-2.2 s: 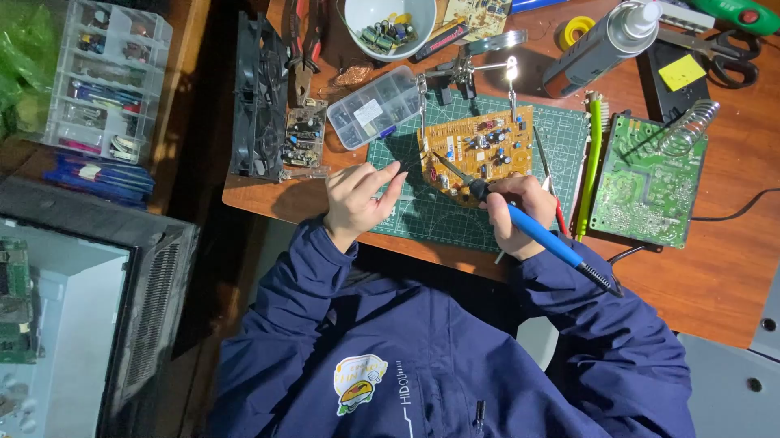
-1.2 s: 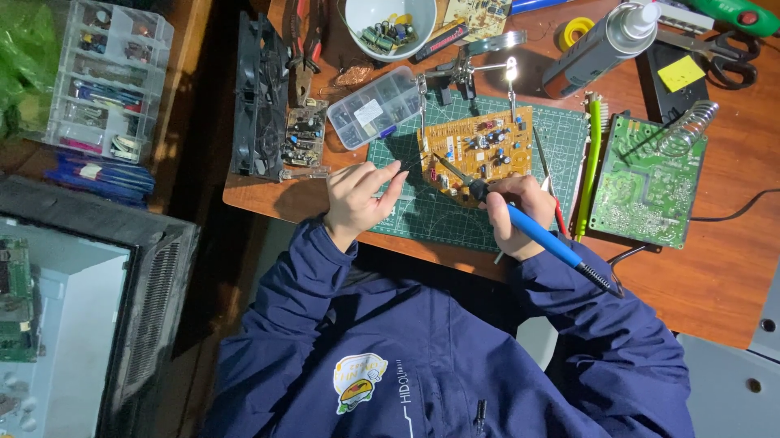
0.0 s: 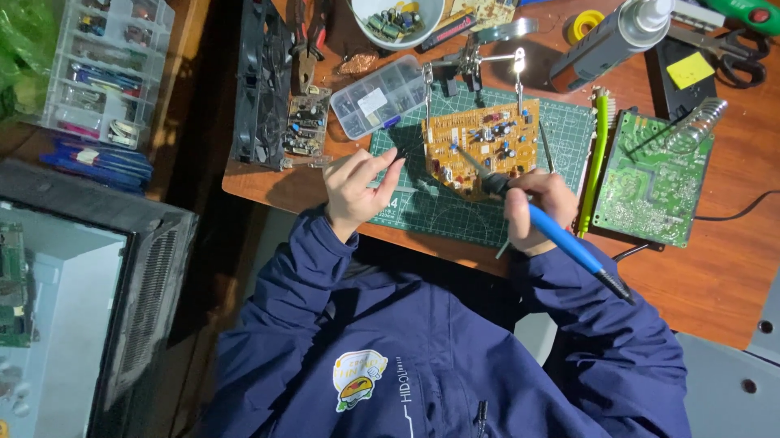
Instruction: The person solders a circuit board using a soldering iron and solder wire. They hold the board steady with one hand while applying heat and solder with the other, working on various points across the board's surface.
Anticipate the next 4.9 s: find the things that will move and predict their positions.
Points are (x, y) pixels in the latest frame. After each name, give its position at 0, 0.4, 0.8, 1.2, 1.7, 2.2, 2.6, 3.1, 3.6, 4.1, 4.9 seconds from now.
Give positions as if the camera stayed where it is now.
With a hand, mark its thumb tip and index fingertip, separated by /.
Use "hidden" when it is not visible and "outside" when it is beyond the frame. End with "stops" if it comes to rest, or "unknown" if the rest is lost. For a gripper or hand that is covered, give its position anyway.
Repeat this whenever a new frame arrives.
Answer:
blue soldering iron: (542, 221) (595, 232) (596, 247) (589, 243) (587, 241) (586, 241) (595, 236) (543, 215) (529, 214) stops
short thin solder wire: hidden hidden hidden hidden hidden hidden (454, 201) (400, 146) (403, 151) stops
left hand: (400, 160)/(397, 154) (427, 192)/(427, 183) (479, 223)/(482, 215) (479, 216)/(479, 214) (479, 218)/(479, 215) (472, 215)/(471, 216) (450, 205)/(446, 212) (395, 147)/(395, 149) (403, 153)/(400, 153) stops
right hand: (516, 185)/(513, 186) (577, 198)/(565, 194) (578, 219)/(564, 217) (567, 215)/(551, 211) (562, 210)/(547, 209) (559, 211)/(546, 208) (578, 208)/(562, 195) (526, 188)/(516, 182) (513, 193)/(502, 184) (509, 192)/(501, 184) (515, 186)/(502, 181)

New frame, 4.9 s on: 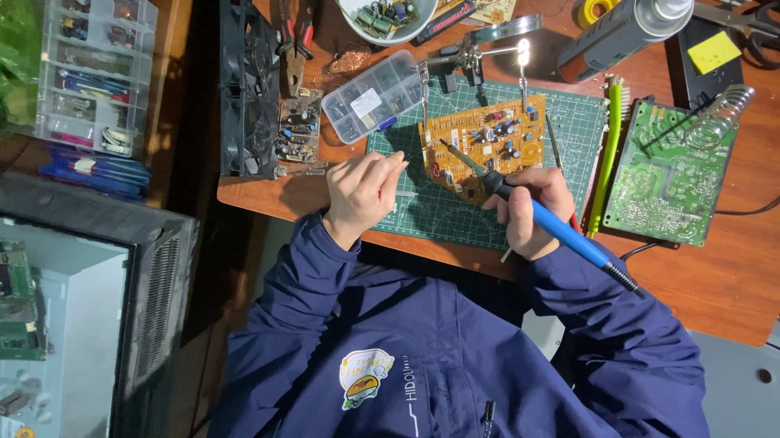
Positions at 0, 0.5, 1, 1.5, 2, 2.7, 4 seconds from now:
right hand: (522, 191)/(508, 184) (502, 183)/(506, 175) (493, 186)/(505, 182) stops

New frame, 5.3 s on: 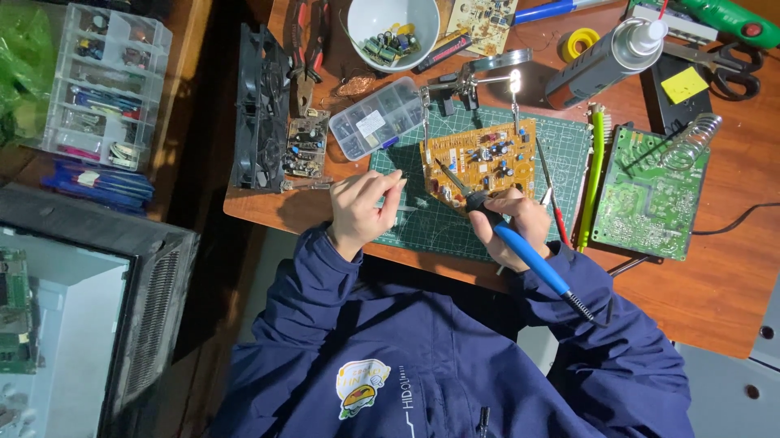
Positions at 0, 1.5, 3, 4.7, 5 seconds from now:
blue soldering iron: (516, 241) (517, 238) (529, 229) stops
right hand: (476, 213)/(488, 207) (478, 208)/(486, 203) (491, 198)/(500, 197) stops

